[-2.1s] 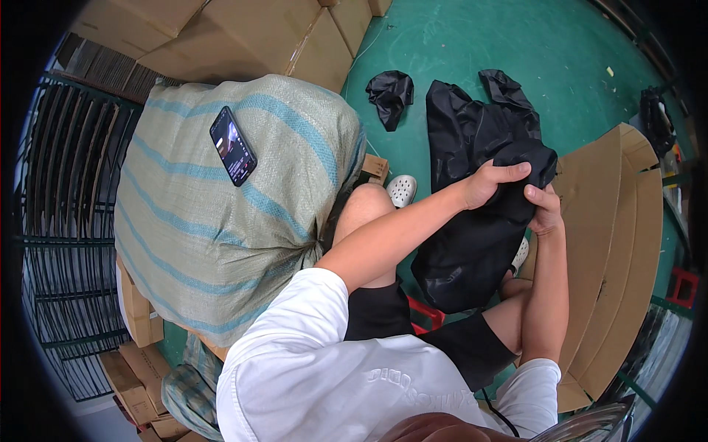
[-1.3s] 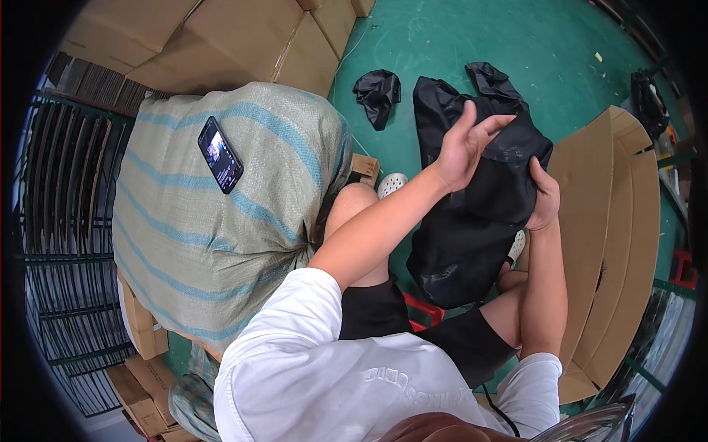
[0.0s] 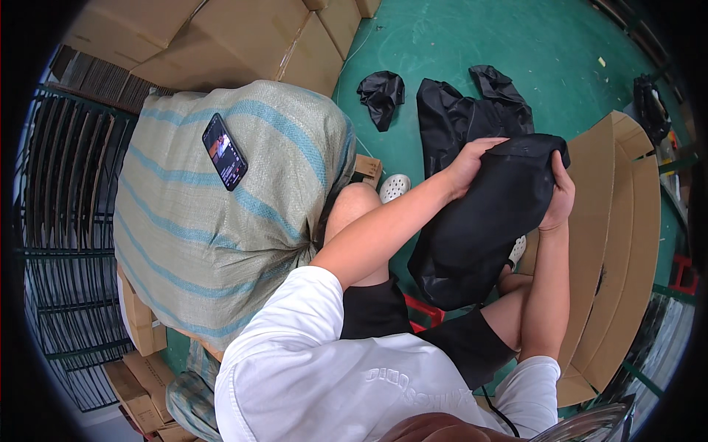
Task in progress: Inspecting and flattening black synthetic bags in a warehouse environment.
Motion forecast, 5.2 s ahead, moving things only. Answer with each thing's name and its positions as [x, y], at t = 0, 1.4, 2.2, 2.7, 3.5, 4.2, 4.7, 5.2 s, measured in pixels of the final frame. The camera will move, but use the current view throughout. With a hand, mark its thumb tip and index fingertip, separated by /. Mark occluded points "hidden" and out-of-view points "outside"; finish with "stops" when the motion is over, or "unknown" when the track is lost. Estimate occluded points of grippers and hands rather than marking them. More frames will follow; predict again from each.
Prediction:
black synthetic bag: [500, 199] [490, 189] [494, 194] [494, 192] [508, 174] [515, 167] [457, 159] [470, 215]
left hand: [502, 140]/[519, 144] [473, 119]/[484, 103] [457, 115]/[469, 93] [465, 117]/[472, 91] [502, 156]/[481, 130] [473, 149]/[479, 150] [448, 143]/[457, 139] [482, 215]/[482, 216]
right hand: [554, 154]/[527, 144] [551, 162]/[535, 146] [549, 156]/[538, 155] [550, 164]/[537, 160] [568, 147]/[556, 134] [576, 185]/[559, 157] [554, 150]/[507, 163] [488, 182]/[489, 180]

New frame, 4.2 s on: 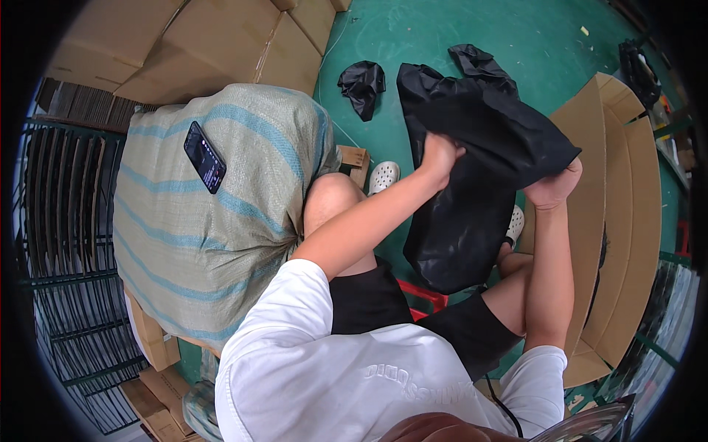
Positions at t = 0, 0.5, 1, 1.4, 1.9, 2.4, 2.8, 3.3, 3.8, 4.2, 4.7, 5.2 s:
black synthetic bag: [498, 138] [438, 138] [456, 193] [460, 190] [475, 135] [499, 167] [511, 159] [485, 141] [476, 136] [472, 129] [421, 132] [435, 155]
left hand: [453, 125]/[461, 126] [427, 122]/[437, 117] [469, 192]/[469, 192] [463, 197]/[462, 196] [413, 91]/[419, 82] [468, 140]/[473, 120] [467, 125]/[467, 129] [434, 83]/[448, 93] [413, 78]/[425, 73] [427, 103]/[422, 83] [431, 106]/[438, 96] [467, 147]/[465, 151]
right hand: [565, 148]/[541, 120] [535, 114]/[485, 133] [470, 156]/[473, 155] [475, 149]/[479, 158] [547, 115]/[538, 114] [532, 133]/[542, 110] [540, 136]/[537, 112] [529, 132]/[534, 116] [528, 124]/[518, 118] [529, 121]/[519, 110] [447, 198]/[448, 189] [469, 189]/[458, 153]

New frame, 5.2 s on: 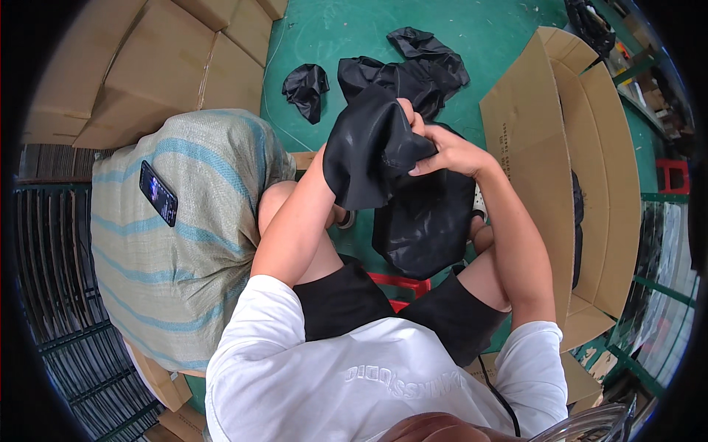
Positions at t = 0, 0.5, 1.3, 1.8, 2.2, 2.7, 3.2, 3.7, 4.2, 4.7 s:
black synthetic bag: [371, 144] [423, 117] [425, 129] [430, 139] [433, 158] [433, 281] [423, 203] [424, 202] [425, 209] [426, 195]
left hand: [398, 129]/[398, 133] [344, 78]/[385, 89] [325, 76]/[352, 74] [354, 71]/[374, 82] [357, 113]/[380, 123] [348, 293]/[377, 285] [395, 121]/[401, 125] [406, 123]/[406, 129] [398, 132]/[396, 139] [379, 184]/[383, 190]
right hand: [414, 170]/[398, 137] [474, 92]/[448, 85] [528, 100]/[502, 88] [523, 110]/[499, 98] [521, 153]/[501, 135] [518, 310]/[510, 300] [475, 144]/[469, 144] [466, 141]/[466, 142] [479, 159]/[476, 162] [471, 214]/[471, 216]

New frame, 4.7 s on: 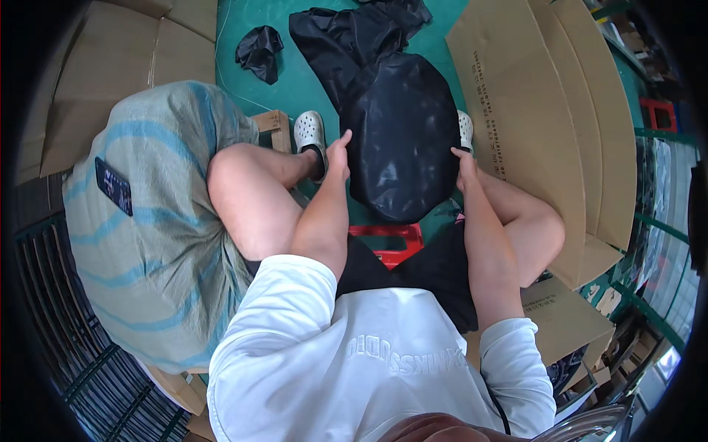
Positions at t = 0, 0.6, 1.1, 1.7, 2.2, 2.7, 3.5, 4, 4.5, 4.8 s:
black synthetic bag: [259, 52] [259, 52] [259, 52] [259, 52] [259, 52] [259, 52] [271, 48] [314, 48] [376, 62] [377, 48]
left hand: [350, 132]/[356, 138] [354, 178]/[357, 186] [353, 165]/[354, 175] [395, 159]/[372, 138] [340, 120]/[333, 124] [298, 85]/[286, 83] [286, 41]/[275, 42] [272, 19]/[275, 11] [377, 17]/[379, 10] [358, 9]/outside
right hand: [454, 151]/[454, 154] [455, 180]/[457, 182] [453, 181]/[455, 182] [404, 144]/[418, 123] [395, 136]/[406, 113] [401, 145]/[412, 120] [403, 142]/[412, 118] [384, 109]/[394, 89] [392, 60]/[378, 49] [409, 33]/[397, 26]

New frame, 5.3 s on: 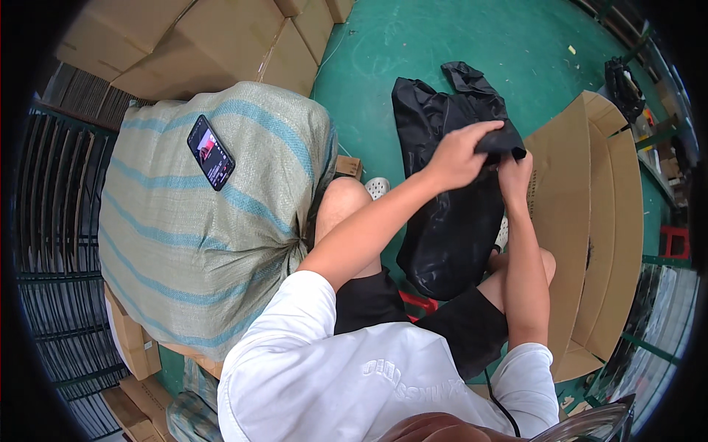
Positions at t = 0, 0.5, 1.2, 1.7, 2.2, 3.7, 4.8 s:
black synthetic bag: [496, 149] [466, 157] [478, 177] [480, 154] [475, 157] [490, 170] [483, 152]
left hand: [487, 154]/[500, 125] [455, 128]/[463, 124] [456, 148]/[462, 134] [438, 87]/[455, 103] [431, 83]/[449, 102] [459, 125]/[459, 132] [435, 86]/[444, 98]
right hand: [504, 148]/[498, 147] [516, 159]/[521, 145] [540, 151]/[521, 146] [548, 148]/[531, 143] [544, 149]/[526, 147] [570, 160]/[546, 145] [574, 152]/[554, 145]

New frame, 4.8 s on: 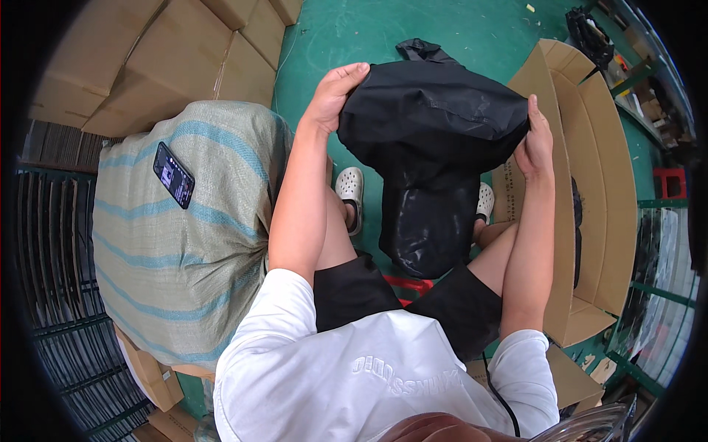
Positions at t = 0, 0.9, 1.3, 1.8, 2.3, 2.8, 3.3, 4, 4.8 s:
black synthetic bag: [434, 119] [444, 141] [442, 131] [459, 134] [473, 139] [476, 132] [409, 167] [411, 143] [409, 122]
left hand: [364, 64]/[376, 74] [397, 76]/[409, 95] [377, 70]/[403, 76] [369, 58]/[410, 56] [424, 194]/[422, 185] [414, 127]/[422, 129] [385, 93]/[405, 118] [335, 74]/[371, 85] [375, 86]/[401, 104]
right hand: [533, 99]/[509, 96] [534, 112]/[516, 112] [515, 118]/[495, 111] [527, 111]/[507, 97] [535, 115]/[519, 95] [553, 105]/[528, 92] [433, 144]/[471, 123] [462, 140]/[464, 116] [434, 133]/[463, 122]

